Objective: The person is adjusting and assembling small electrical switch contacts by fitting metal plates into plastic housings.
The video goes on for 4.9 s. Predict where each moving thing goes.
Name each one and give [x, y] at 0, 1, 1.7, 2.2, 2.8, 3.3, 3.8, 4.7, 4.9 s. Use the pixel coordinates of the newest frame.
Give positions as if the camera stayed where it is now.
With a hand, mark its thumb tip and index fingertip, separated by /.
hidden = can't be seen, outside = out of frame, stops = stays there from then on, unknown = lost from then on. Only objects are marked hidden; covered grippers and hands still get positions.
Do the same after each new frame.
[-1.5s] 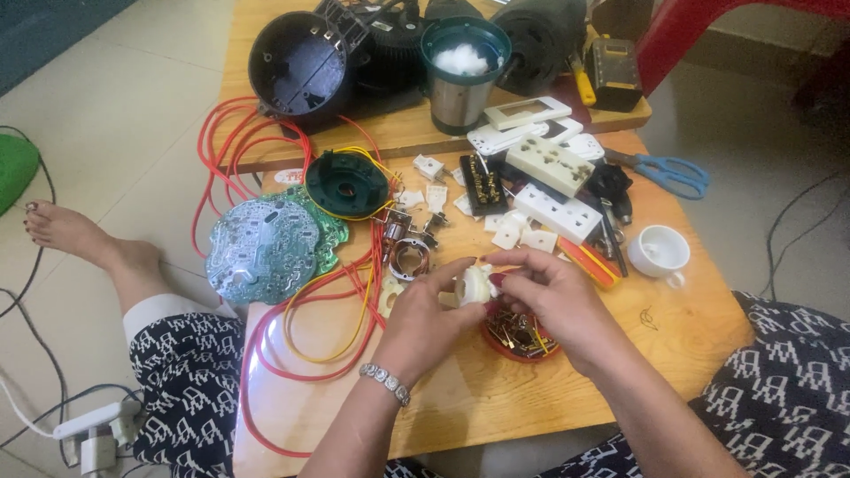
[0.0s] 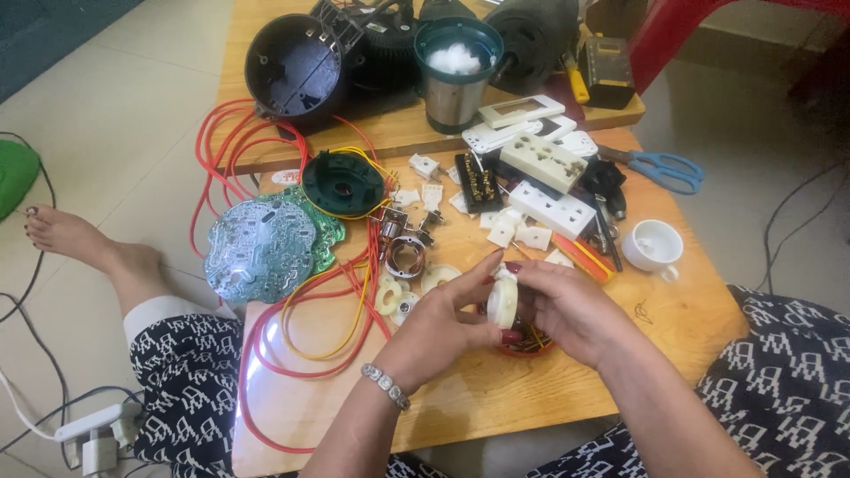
round cream plastic housing: [502, 299] [490, 273] [485, 269] [475, 264] [466, 260] [454, 238] [459, 239] [474, 248] [476, 246]
small white cotton wad: [507, 268] hidden [506, 269] hidden hidden [501, 252] [494, 255] [490, 256] [502, 256]
left hand: [513, 341]/[501, 253] [505, 289]/[483, 251] [498, 269]/[477, 252] [480, 256]/[456, 239] [469, 250]/[447, 240] [420, 221]/[450, 223] [431, 213]/[463, 218] [446, 217]/[458, 232] [448, 213]/[456, 228]
right hand: [510, 269]/[495, 268] [498, 279]/[496, 264] [507, 282]/[504, 264] [502, 281]/[499, 263] [490, 284]/[482, 270] [511, 258]/[503, 236] [497, 259]/[493, 229] [505, 258]/[500, 241] [510, 256]/[504, 243]

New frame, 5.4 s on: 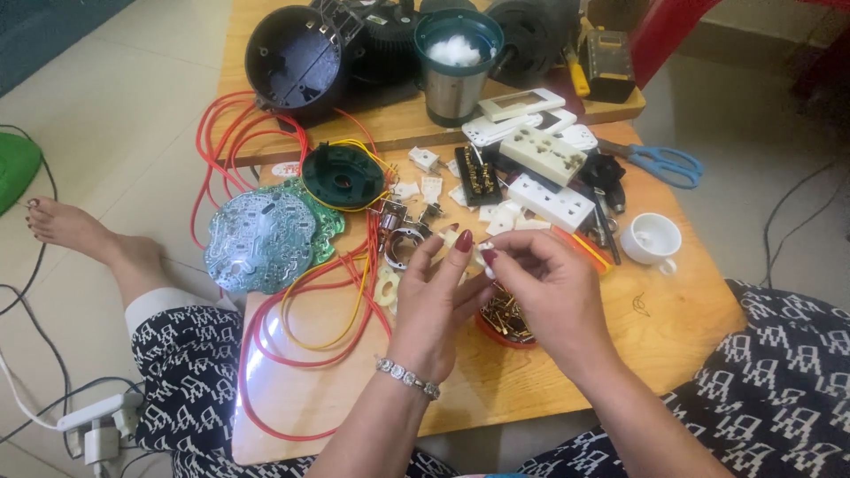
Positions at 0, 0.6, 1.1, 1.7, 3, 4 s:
round cream plastic housing: [467, 258] [464, 263] [486, 261] [487, 272] [483, 256] [493, 265]
small white cotton wad: [487, 259] [475, 266] [498, 247] hidden hidden [499, 235]
left hand: [466, 231]/[443, 239] [457, 235]/[458, 248] [510, 268]/[478, 252] [510, 288]/[478, 270] [507, 288]/[472, 223] [495, 297]/[484, 209]
right hand: [490, 264]/[487, 249] [487, 268]/[472, 247] [517, 254]/[504, 239] [512, 265]/[504, 251] [508, 245]/[503, 234] [517, 249]/[507, 236]

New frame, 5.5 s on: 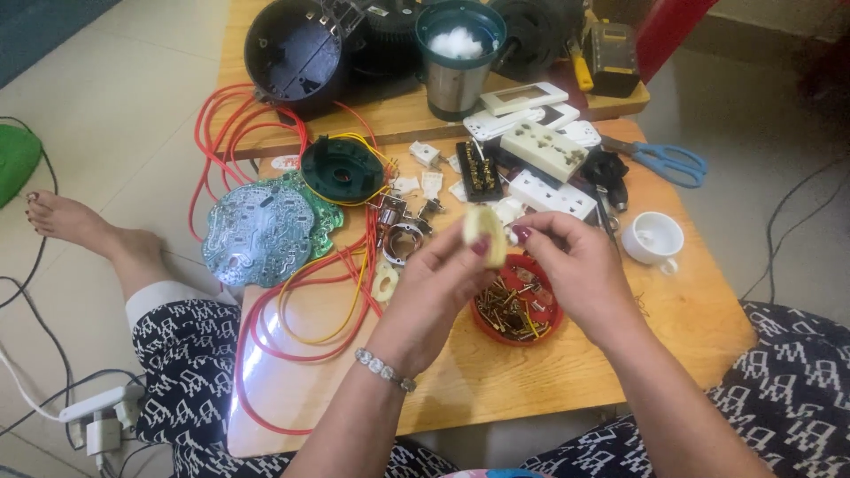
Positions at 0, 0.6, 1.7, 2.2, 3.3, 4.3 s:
left hand: [487, 243]/[482, 218] [476, 228]/[490, 222] [476, 229]/[493, 221] [475, 236]/[481, 222] [492, 246]/[491, 228] [471, 233]/[492, 225]
right hand: [524, 245]/[511, 236] [499, 242]/[492, 232] [506, 244]/[505, 241] [504, 258]/[494, 260] [506, 244]/[503, 238] [513, 237]/[504, 223]

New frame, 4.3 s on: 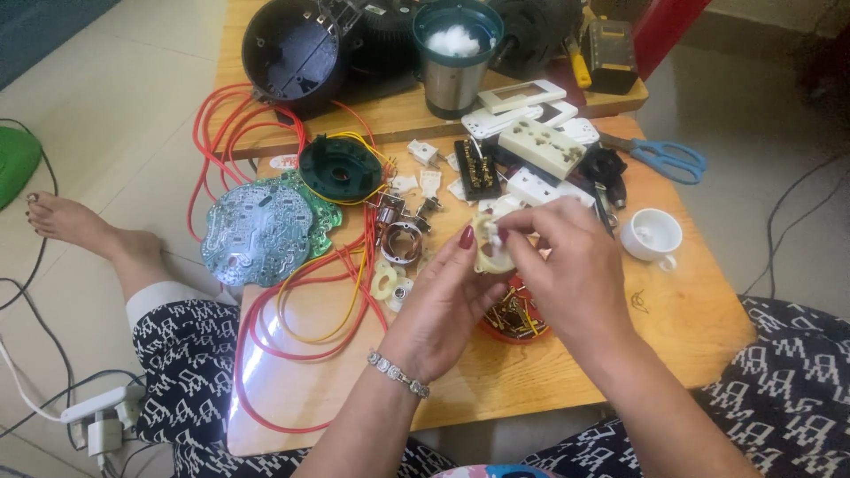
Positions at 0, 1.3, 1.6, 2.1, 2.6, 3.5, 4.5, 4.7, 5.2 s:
round cream plastic housing: [491, 246] [491, 251] [481, 240] [480, 248] [474, 243] [488, 251] stops
left hand: [469, 231]/[490, 223] [489, 247]/[485, 223] [480, 240]/[477, 217] [468, 230]/[477, 214] [475, 239]/[464, 220] [485, 242]/[480, 224] [489, 261]/[479, 229] [497, 259]/[486, 222] [481, 242]/[479, 229]
right hand: [511, 235]/[502, 221] [500, 238]/[504, 238] [491, 263]/[487, 267] [489, 242]/[479, 228] [495, 264]/[493, 260] [490, 248]/[484, 239] [490, 275]/[482, 283] [505, 263]/[499, 261] [491, 256]/[483, 259]

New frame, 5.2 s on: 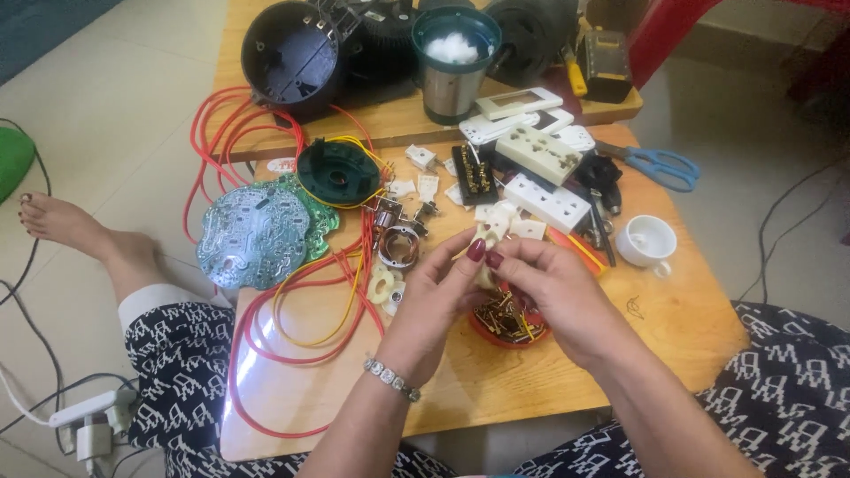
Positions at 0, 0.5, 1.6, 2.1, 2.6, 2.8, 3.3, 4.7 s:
round cream plastic housing: [486, 255] [486, 240] [481, 245] [460, 249] [457, 251] [469, 258] [462, 269] [489, 246]
small white cotton wad: hidden hidden hidden [522, 220] [462, 236] [470, 237] [460, 249] [502, 234]
left hand: [480, 246]/[479, 233] [496, 251]/[476, 220] [481, 244]/[476, 224] [440, 234]/[458, 231] [438, 238]/[457, 239] [447, 238]/[469, 247] [440, 248]/[449, 245] [466, 247]/[483, 245]
right hand: [490, 260]/[482, 262] [501, 245]/[495, 241] [496, 248]/[479, 247] [522, 232]/[514, 212] [478, 248]/[470, 233] [485, 238]/[476, 230] [474, 251]/[467, 249] [514, 233]/[503, 224]

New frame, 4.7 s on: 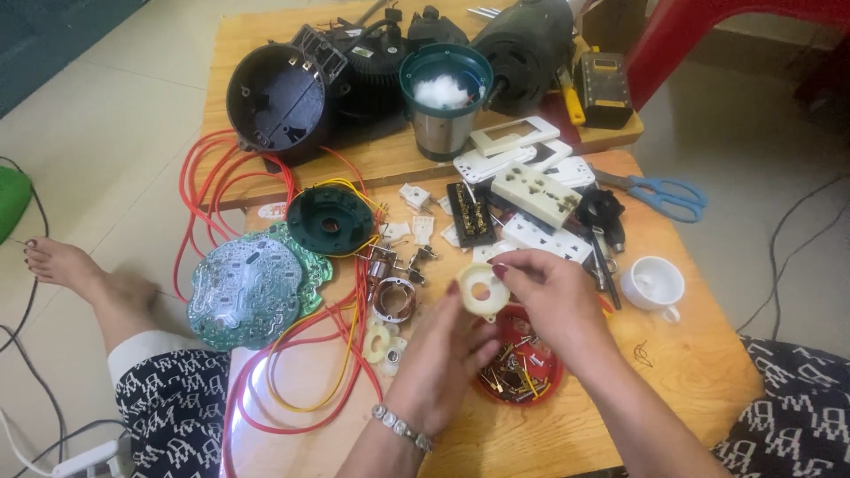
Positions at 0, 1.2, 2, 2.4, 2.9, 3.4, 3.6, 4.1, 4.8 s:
round cream plastic housing: [482, 289] [492, 301] [483, 296] [482, 294] [467, 304] [443, 304] [455, 304] [462, 305] [456, 300]
small white cotton wad: [495, 276] [491, 270] [491, 275] [492, 278] [483, 284] [455, 285] [463, 281] stops
left hand: [457, 293]/[476, 286] [487, 313]/[478, 271] [475, 302]/[476, 278] [495, 316]/[481, 279] [449, 279]/[462, 271] [413, 268]/[458, 278] [425, 275]/[463, 288] [433, 276]/[470, 286] [422, 255]/[462, 266]
right hand: [508, 276]/[497, 264] [509, 270]/[497, 267] [507, 291]/[494, 266] [500, 297]/[493, 281] [498, 286]/[488, 273] [469, 306]/[460, 279] [479, 296]/[468, 283] stops

